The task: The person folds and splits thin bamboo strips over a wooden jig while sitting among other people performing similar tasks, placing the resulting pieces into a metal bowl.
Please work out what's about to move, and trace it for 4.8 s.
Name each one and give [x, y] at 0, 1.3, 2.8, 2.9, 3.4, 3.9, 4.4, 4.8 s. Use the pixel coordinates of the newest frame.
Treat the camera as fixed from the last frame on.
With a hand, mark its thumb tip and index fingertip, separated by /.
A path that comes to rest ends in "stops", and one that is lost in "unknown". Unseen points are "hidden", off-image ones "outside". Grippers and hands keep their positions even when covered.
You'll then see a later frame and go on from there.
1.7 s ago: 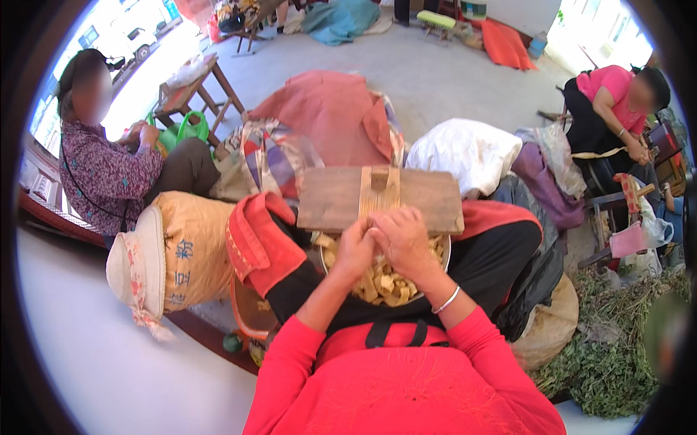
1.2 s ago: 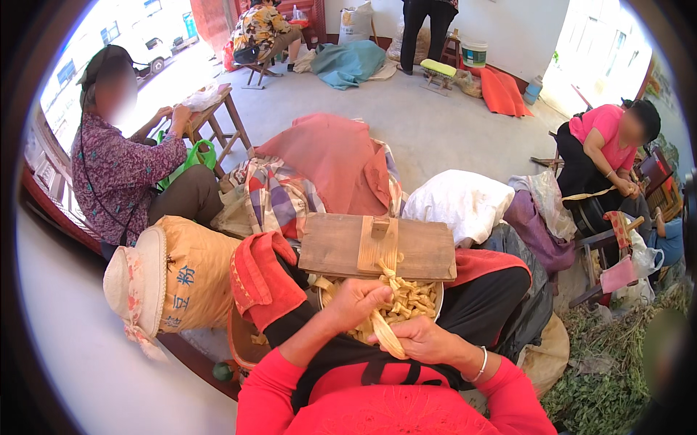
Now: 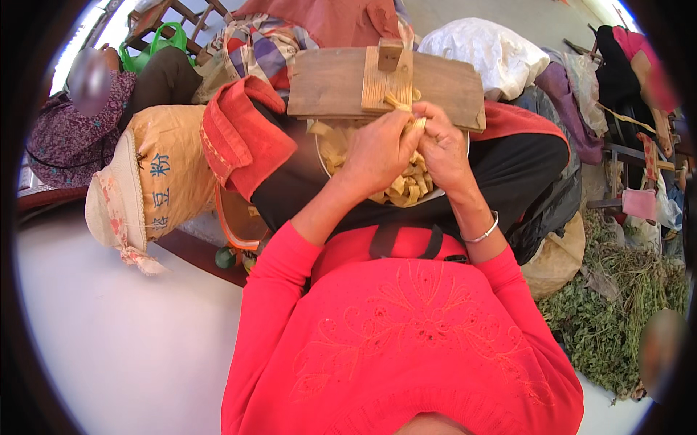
long pale yellow strip: [414, 125] [391, 96] [421, 151] [432, 189] [418, 189] [420, 169] [423, 170] [441, 144]
left hand: [418, 134]/[412, 120] [375, 90]/[380, 94] [416, 158]/[430, 156] [423, 164]/[435, 160] [431, 125]/[419, 126] [428, 125]/[417, 124] [430, 126]/[419, 126] [414, 120]/[419, 134]
right hand: [415, 135]/[407, 127] [419, 97]/[417, 98] [444, 114]/[437, 87] [441, 123]/[435, 100] [430, 174]/[390, 185] [415, 152]/[422, 168] [414, 152]/[405, 167] [423, 137]/[408, 132]

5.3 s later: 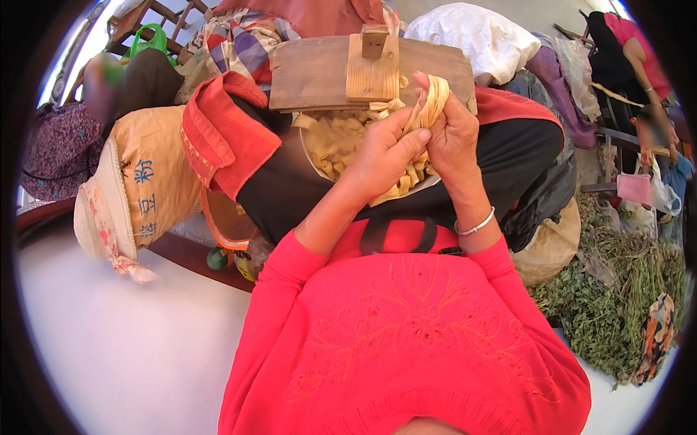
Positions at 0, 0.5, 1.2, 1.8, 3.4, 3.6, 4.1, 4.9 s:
long pale yellow strip: [430, 107] [412, 137] [385, 131] [386, 107] [441, 116] [424, 108] [396, 152] [393, 134]
left hand: [421, 134]/[426, 124] [411, 147]/[413, 124] [366, 150]/[360, 150] [371, 101]/[374, 113] [445, 139]/[454, 114] [426, 133]/[434, 121] [384, 161]/[392, 141] [388, 148]/[395, 156]
right hand: [428, 100]/[418, 83] [409, 134]/[395, 131] [427, 115]/[437, 86] [411, 102]/[405, 104] [426, 109]/[422, 88] [420, 108]/[416, 88] [391, 147]/[379, 158] [406, 108]/[405, 104]

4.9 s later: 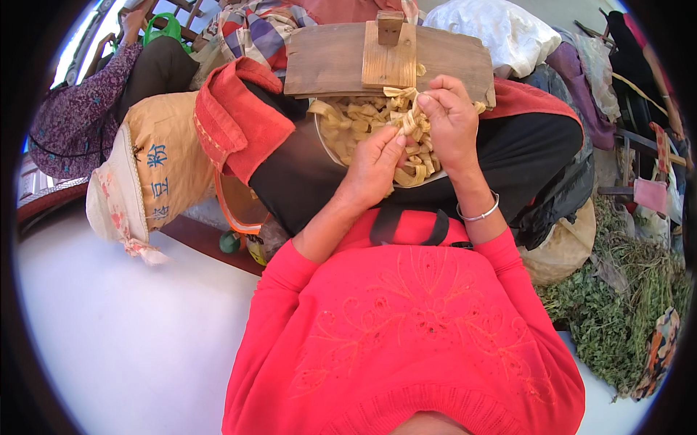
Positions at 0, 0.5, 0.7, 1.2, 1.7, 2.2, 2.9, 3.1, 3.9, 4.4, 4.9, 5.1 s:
long pale yellow strip: [409, 123] [418, 114] [416, 116] [391, 72] [358, 113] [425, 131] [432, 94] [436, 137] [426, 110] [409, 113] [399, 80] [390, 60]
left hand: [404, 136]/[410, 145] [400, 120]/[394, 123] [399, 122]/[395, 134] [376, 66]/[385, 72] [356, 64]/[351, 67] [415, 129]/[410, 144] [437, 119]/[441, 97] [422, 155]/[422, 144] [420, 99]/[424, 107] [397, 120]/[397, 112] [387, 74]/[388, 75] [372, 56]/[375, 60]
right hand: [423, 97]/[421, 93] [439, 120]/[450, 125] [447, 117]/[450, 115] [416, 69]/[411, 71] [417, 75]/[417, 74] [430, 96]/[442, 105] [433, 93]/[424, 77] [432, 137]/[434, 140] [430, 113]/[428, 107] [446, 83]/[442, 70] [423, 72]/[419, 70] [412, 57]/[409, 58]

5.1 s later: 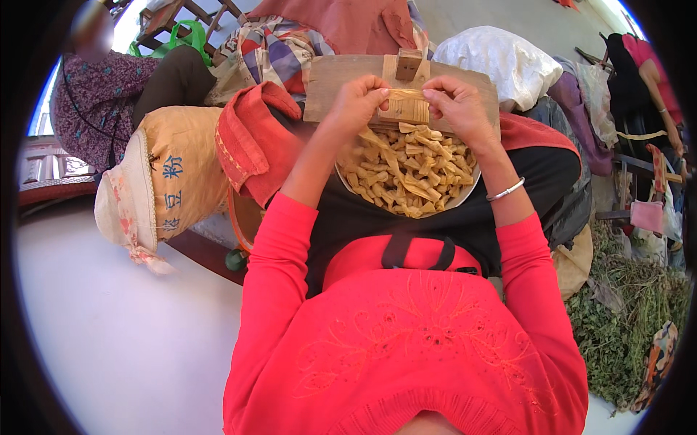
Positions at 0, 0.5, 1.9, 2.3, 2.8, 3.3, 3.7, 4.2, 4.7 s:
long pale yellow strip: [404, 95] [391, 114] [431, 163] [430, 149] [399, 162] [415, 117] [378, 137] [418, 167] [458, 135]
left hand: [388, 90]/[390, 93] [385, 108]/[383, 113] [422, 171]/[427, 156] [428, 157]/[421, 152] [386, 170]/[385, 166] [401, 115]/[399, 117] [379, 91]/[380, 95] [414, 158]/[423, 168] [451, 150]/[461, 138]
right hand: [425, 93]/[422, 93] [416, 115]/[420, 112] [426, 161]/[416, 165] [425, 159]/[423, 156] [463, 129]/[459, 116] [434, 113]/[433, 115] [419, 103]/[422, 102] [424, 127]/[434, 134] [447, 133]/[436, 117]

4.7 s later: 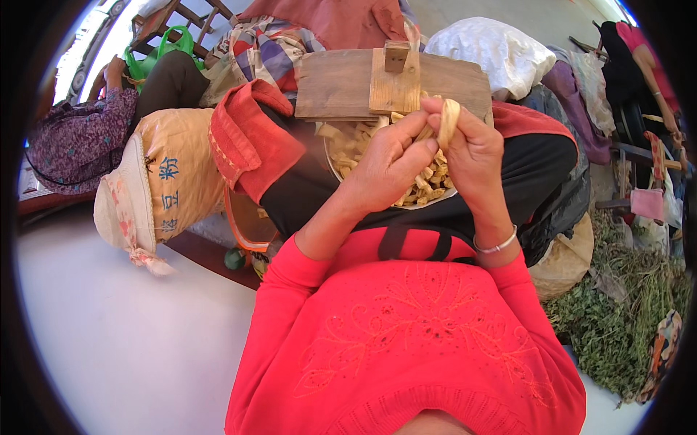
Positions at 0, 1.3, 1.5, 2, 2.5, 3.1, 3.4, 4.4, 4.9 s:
long pale yellow strip: [446, 123] [423, 132] [420, 132] [405, 136] [398, 98] [355, 81] [407, 128] [435, 189] [444, 141]
short knotted yellow piece: hidden hidden hidden hidden hidden [409, 103] [416, 105] [447, 114] [447, 114]
left hand: [440, 138]/[451, 126] [425, 142]/[425, 117] [414, 131]/[419, 120] [392, 144]/[391, 138] [383, 96]/[386, 98] [363, 84]/[365, 79] [418, 136]/[419, 136] [425, 197]/[422, 201] [437, 157]/[451, 136]
right hand: [436, 121]/[425, 106] [426, 144]/[427, 140] [427, 139]/[426, 137] [442, 109]/[437, 96] [421, 94]/[416, 94] [420, 110]/[416, 103] [419, 152]/[421, 151] [428, 166]/[443, 174] [437, 132]/[428, 116]

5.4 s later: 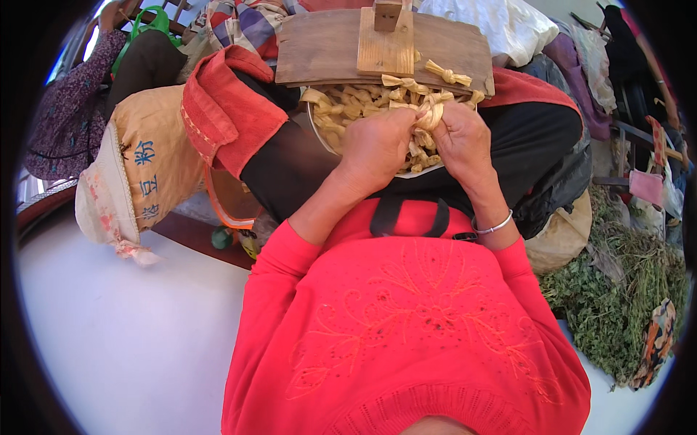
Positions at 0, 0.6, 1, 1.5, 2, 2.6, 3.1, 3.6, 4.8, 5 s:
long pale yellow strip: [429, 115] [430, 109] [410, 122] [413, 123] [418, 130] [402, 88] [375, 76] [406, 100] [408, 110] [400, 60]
left hand: [412, 128]/[420, 113] [425, 118]/[424, 105] [398, 135]/[403, 127] [397, 130]/[386, 128] [409, 137]/[398, 147] [386, 103]/[402, 116] [369, 73]/[390, 74] [401, 108]/[407, 105] [398, 102]/[403, 95] [377, 60]/[388, 62]
right hand: [427, 116]/[423, 113] [427, 125]/[424, 121] [448, 90]/[441, 79] [433, 128]/[438, 122] [426, 126]/[419, 125] [452, 107]/[454, 83] [396, 152]/[383, 132] [412, 116]/[409, 108] [418, 123]/[412, 102] [427, 65]/[421, 54]

